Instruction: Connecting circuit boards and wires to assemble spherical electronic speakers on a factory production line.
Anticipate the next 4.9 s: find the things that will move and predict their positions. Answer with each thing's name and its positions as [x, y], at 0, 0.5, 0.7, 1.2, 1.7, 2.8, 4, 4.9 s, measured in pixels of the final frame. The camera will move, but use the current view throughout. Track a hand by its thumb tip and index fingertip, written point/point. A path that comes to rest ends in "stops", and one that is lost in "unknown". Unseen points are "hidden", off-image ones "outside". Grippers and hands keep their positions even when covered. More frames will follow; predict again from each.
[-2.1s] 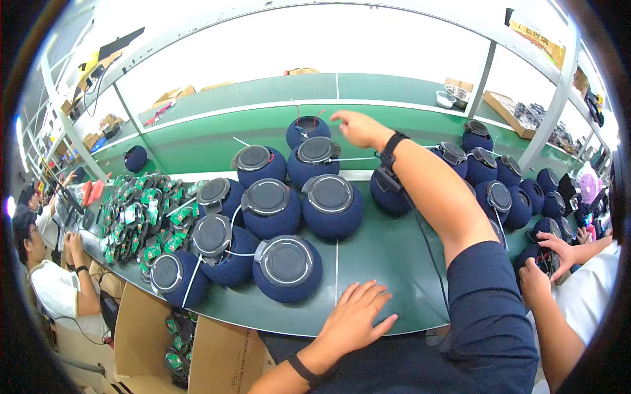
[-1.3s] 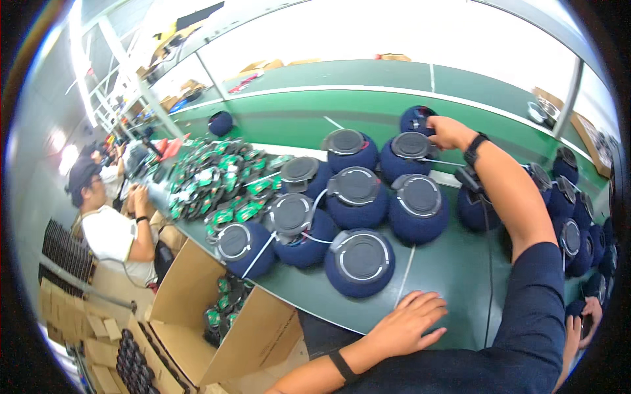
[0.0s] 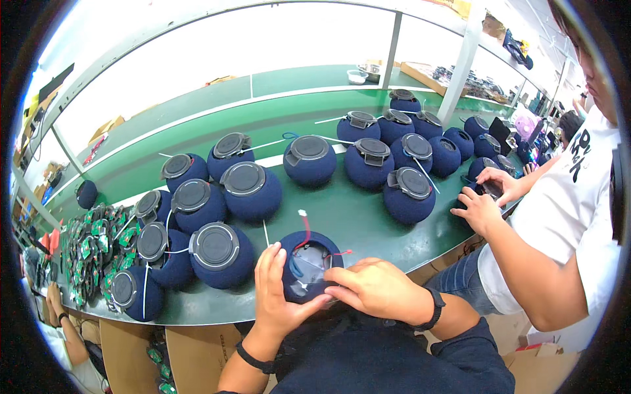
open blue speaker housing with wires: [309, 266] [305, 264] [304, 265] [304, 267] [295, 280] [292, 284] [297, 276] [296, 276]
blue spherical speaker with loop strap: [310, 161] [308, 160] [308, 159] [322, 188] [339, 210] [345, 202] [346, 197] [350, 194]
left hand: [326, 297]/[281, 252] [322, 299]/[270, 250] [322, 302]/[267, 250] [322, 305]/[272, 253] [319, 316]/[259, 259] [317, 318]/[257, 260] [319, 315]/[262, 260] unknown
right hand: [332, 296]/[331, 279] [305, 177]/[318, 146] [295, 177]/[312, 143] [326, 210]/[337, 175] [352, 257]/[359, 196] [345, 251]/[360, 195] [347, 241]/[364, 189] [345, 238]/[366, 186]

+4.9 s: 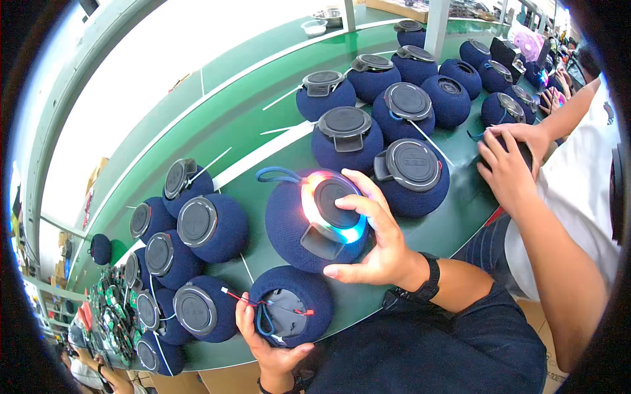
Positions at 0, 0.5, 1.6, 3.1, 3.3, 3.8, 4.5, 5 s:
blue spherical speaker with loop strap: [317, 221] [317, 222] [326, 223] [341, 206] [336, 207] [234, 220] [219, 135] [204, 129]
right hand: [327, 274]/[338, 201] [330, 275]/[341, 199] [356, 250]/[339, 184] [428, 180]/[340, 177] [420, 182]/[334, 184] [310, 204]/[316, 151] [237, 137]/[258, 98] [237, 137]/[242, 122]

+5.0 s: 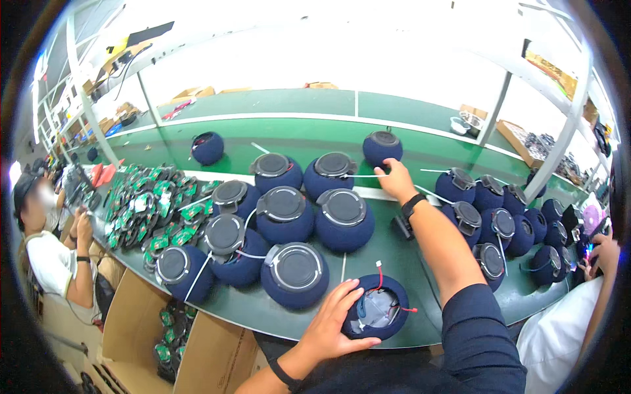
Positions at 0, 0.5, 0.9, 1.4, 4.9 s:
open blue speaker housing with wires: [376, 307] [377, 298] [377, 299] [387, 294] [385, 299]
left hand: [376, 343]/[361, 288] [376, 336]/[349, 282] [373, 334]/[348, 303] [381, 321]/[371, 283] unknown
right hand: [378, 170]/[386, 162] [407, 183]/[420, 160] [405, 283]/[393, 274] [411, 292]/[407, 276] [395, 336]/[393, 311]

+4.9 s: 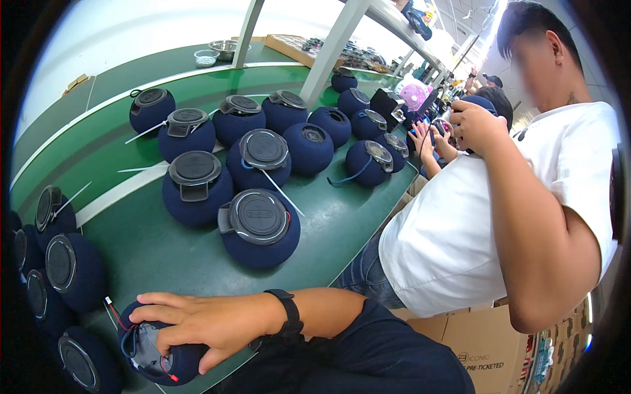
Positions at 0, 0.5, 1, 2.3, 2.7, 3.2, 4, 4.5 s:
round black cap with green circuit board: hidden hidden hidden [127, 383] [132, 374] [130, 375] [129, 371] [136, 368]
right hand: [214, 367]/[175, 356] [216, 370]/[177, 354] [216, 371]/[181, 355] [181, 358]/[163, 351] [164, 365]/[149, 356] [166, 371]/[153, 365] [169, 367]/[159, 361] [172, 366]/[167, 359]

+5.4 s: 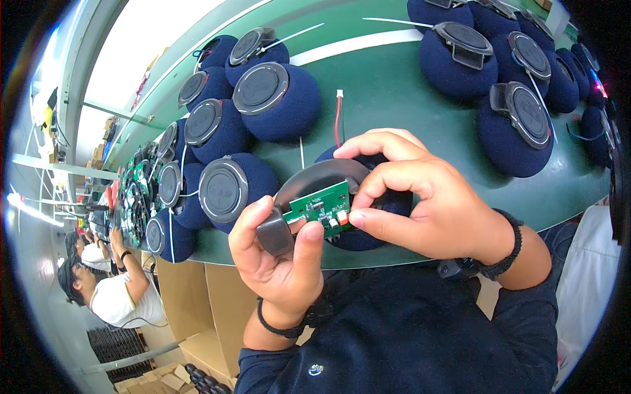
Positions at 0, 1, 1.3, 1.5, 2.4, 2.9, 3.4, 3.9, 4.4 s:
open blue speaker housing with wires: [365, 195] [363, 195] [361, 198] [363, 202] [363, 206] [363, 203] [364, 203] [361, 208] [365, 200]
round black cap with green circuit board: [318, 205] [324, 199] [331, 207] [320, 219] [305, 203] [315, 198] [323, 198] [335, 197] [356, 191]
left hand: [313, 230]/[254, 197] [323, 223]/[271, 178] [329, 233]/[279, 191] [315, 244]/[269, 200] [298, 224]/[252, 183] [306, 217]/[266, 171] [314, 218]/[275, 170] [316, 222]/[317, 215] [360, 238]/[347, 185]
right hand: [361, 225]/[365, 213] [364, 220]/[381, 196] [369, 221]/[380, 187] [361, 148]/[348, 109] [355, 219]/[349, 206] [354, 211]/[359, 198] [355, 215]/[362, 204] [387, 191]/[381, 185] [382, 239]/[365, 193]

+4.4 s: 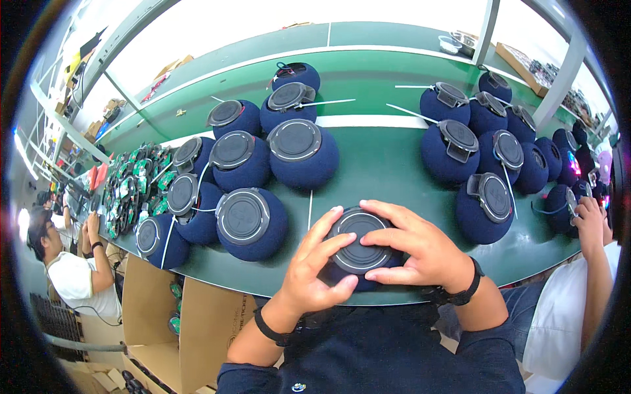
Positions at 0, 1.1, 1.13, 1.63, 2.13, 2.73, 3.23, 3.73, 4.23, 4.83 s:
open blue speaker housing with wires: [363, 248] [359, 251] [359, 251] [359, 249] [358, 251] [361, 248] [361, 263] [353, 254] stops
round black cap with green circuit board: [359, 240] [360, 240] [360, 239] [359, 243] [361, 245] [365, 239] [364, 252] [353, 245] stops
open blue speaker housing with wires: [296, 78] [296, 78] [296, 78] [296, 78] [296, 78] [296, 78] [296, 78] [346, 80] [348, 84] [292, 138]
left hand: [354, 277]/[352, 235] [329, 253]/[302, 207] [329, 253]/[303, 207] [330, 250]/[307, 209] [329, 253]/[313, 210] [342, 248]/[324, 209] [401, 182]/[373, 123] [349, 91]/[337, 77] [347, 95]/[346, 76] [263, 246]/[232, 195]
right hand: [372, 279]/[367, 242] [362, 281]/[369, 245] [362, 282]/[369, 245] [361, 283]/[370, 240] [366, 286]/[372, 242] [372, 284]/[377, 240] [375, 286]/[359, 238] [361, 285]/[363, 244] [359, 289]/[356, 247] [362, 289]/[350, 231]

